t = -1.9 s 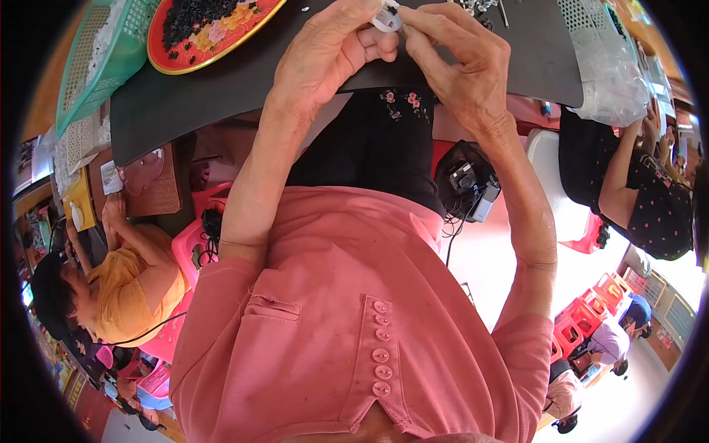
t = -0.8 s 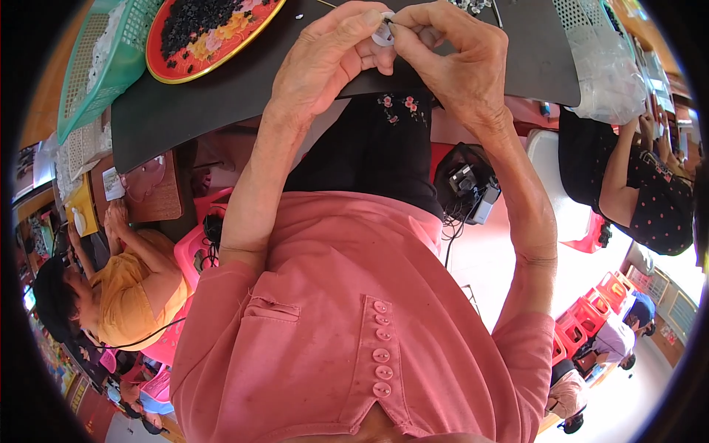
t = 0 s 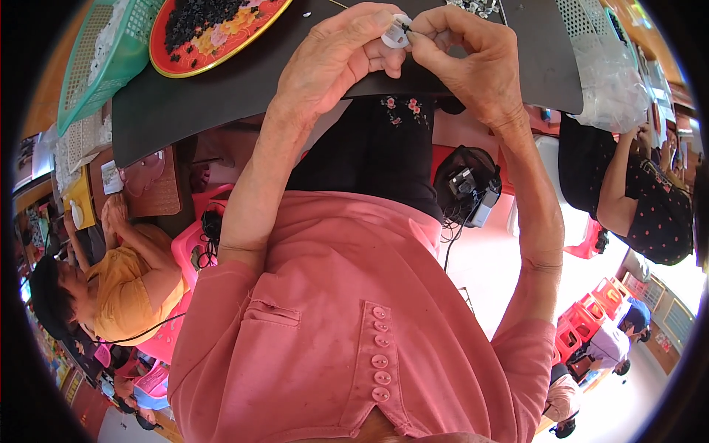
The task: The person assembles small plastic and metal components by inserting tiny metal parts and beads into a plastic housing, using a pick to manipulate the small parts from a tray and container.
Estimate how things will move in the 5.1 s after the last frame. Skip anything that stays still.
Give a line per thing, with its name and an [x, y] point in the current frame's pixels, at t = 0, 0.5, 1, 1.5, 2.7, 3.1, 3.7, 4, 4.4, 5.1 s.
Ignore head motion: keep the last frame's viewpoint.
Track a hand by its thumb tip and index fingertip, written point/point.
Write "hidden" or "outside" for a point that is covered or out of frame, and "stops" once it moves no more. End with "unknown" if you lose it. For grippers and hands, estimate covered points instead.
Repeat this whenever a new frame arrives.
left hand: [374, 13]/[402, 18] [381, 15]/[409, 19] [383, 16]/[413, 22] [373, 4]/[406, 16] [377, 5]/[409, 24] [371, 9]/[405, 22] [383, 15]/[414, 26] [381, 15]/[412, 28] [383, 16]/[412, 30] [382, 16]/[409, 22]
right hand: [412, 36]/[421, 33] [417, 33]/[431, 38] [415, 30]/[425, 33] [415, 23]/[415, 20] [400, 32]/[406, 5] [399, 31]/[408, 0] [411, 44]/[414, 24] [409, 41]/[407, 21] [413, 46]/[417, 28] [408, 41]/[417, 21]

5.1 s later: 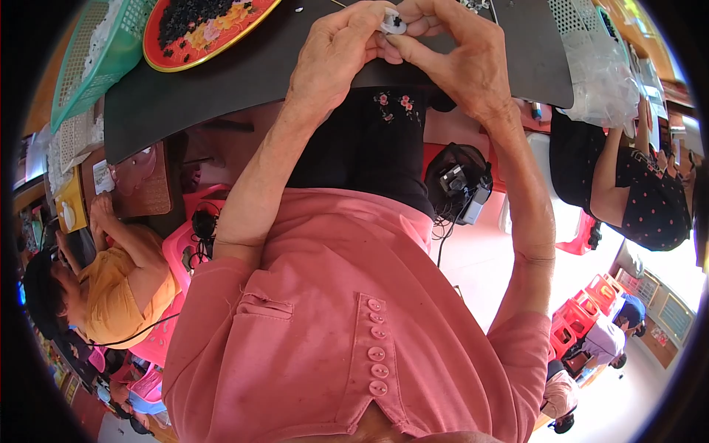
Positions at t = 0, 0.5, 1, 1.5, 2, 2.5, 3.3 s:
round white plastic housing: [392, 22] [387, 21] [392, 22] [397, 27] [375, 16] [366, 14] [392, 24]
tiny black plastic insert: [397, 21] [395, 21] [394, 21] [399, 26] [379, 13] [373, 13] [398, 26]
left hand: [372, 11]/[399, 16] [364, 5]/[391, 7] [375, 11]/[397, 14] [387, 16]/[406, 20] [353, 5]/[386, 12] outside/[373, 2] [372, 8]/[392, 9]
right hand: [398, 34]/[406, 14] [397, 46]/[395, 14] [410, 49]/[406, 17] [412, 43]/[408, 23] [411, 36]/[411, 15] [402, 47]/[399, 16] [412, 46]/[407, 22]

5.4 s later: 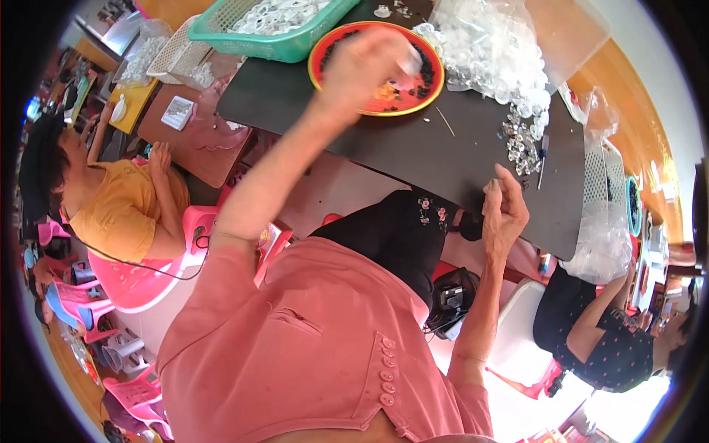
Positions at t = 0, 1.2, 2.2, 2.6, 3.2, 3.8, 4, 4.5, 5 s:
left hand: [404, 52]/[413, 54] [461, 167]/[466, 153] [461, 165]/[466, 153] [462, 165]/[466, 154] [465, 170]/[470, 157] unknown
right hand: [492, 185]/[498, 167] [506, 128]/[507, 115] [482, 115]/[482, 112] [486, 136]/[485, 127] [485, 104]/[486, 105] [499, 92]/[509, 85] [495, 87]/[509, 82] [502, 96]/[510, 90] [509, 90]/[510, 83]

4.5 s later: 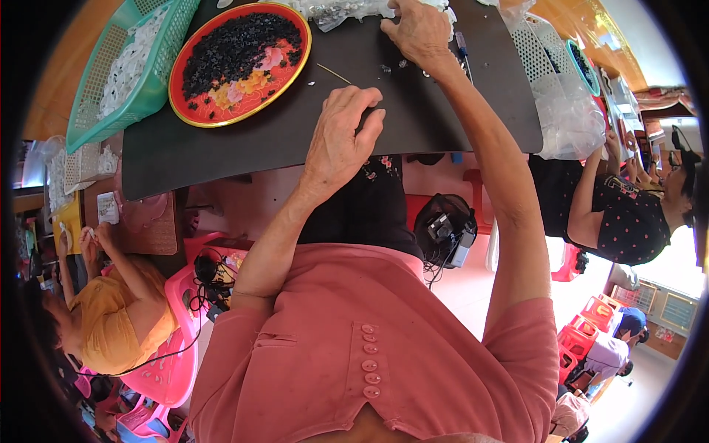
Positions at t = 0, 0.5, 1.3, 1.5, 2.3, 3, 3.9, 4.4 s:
round white plastic housing: hidden hidden [395, 50] [395, 50] [380, 109] [391, 118] stops
right hand: [392, 17]/[398, 6] [397, 7]/outside [395, 24]/[401, 22] [390, 40]/[392, 30] [401, 89]/[398, 77] [374, 122]/[380, 89] [381, 115]/[389, 91] [373, 120]/[379, 87]

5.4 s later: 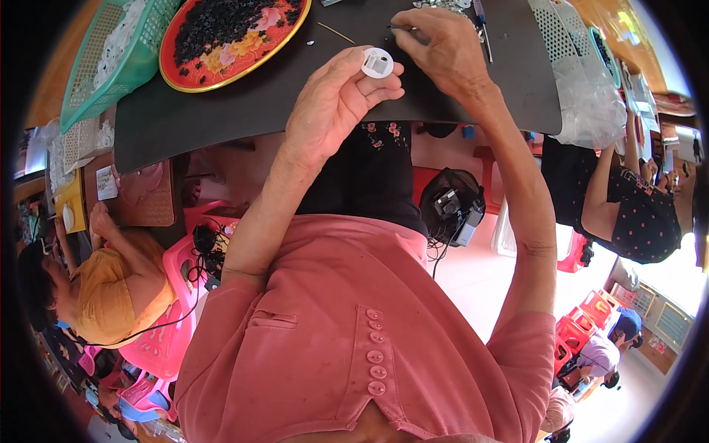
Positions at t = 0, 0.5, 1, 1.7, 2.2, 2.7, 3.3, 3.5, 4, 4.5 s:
small metal contact piece: [393, 27] [405, 33] [403, 43] [402, 62] [403, 66] [402, 65] [391, 62] [388, 65] [386, 66] [383, 68]
left hand: [348, 50]/[378, 55] [349, 50]/[378, 54] [347, 51]/[374, 54] [345, 51]/[375, 53] [341, 49]/[370, 50] [344, 49]/[373, 52] [362, 52]/[383, 51] [367, 52]/[385, 51] [366, 53]/[387, 56] [355, 46]/[383, 59]
right hand: [404, 31]/[402, 19] [413, 36]/[405, 23] [408, 44]/[400, 35] [416, 60]/[414, 42] [419, 70]/[413, 55] [414, 70]/[410, 61] [403, 63]/[396, 57] [398, 66]/[394, 59] [396, 69]/[392, 66] [398, 70]/[391, 53]

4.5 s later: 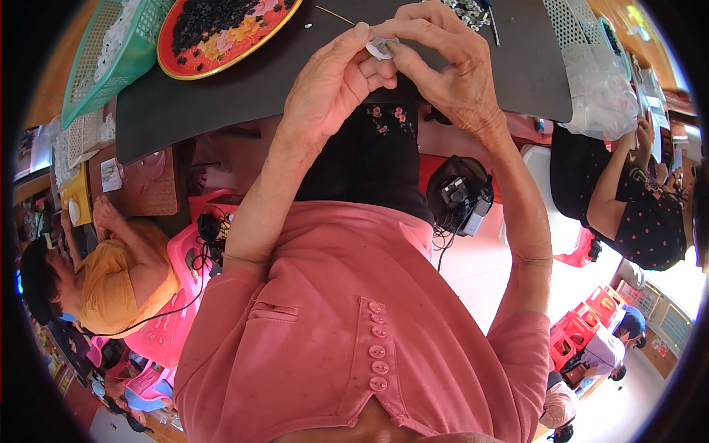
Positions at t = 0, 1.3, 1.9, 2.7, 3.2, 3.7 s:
right hand: [398, 49]/[390, 30] [404, 53]/[385, 25] [411, 43]/[394, 19] [405, 39]/[393, 14] [394, 58]/[373, 24] [421, 22]/[407, 6]

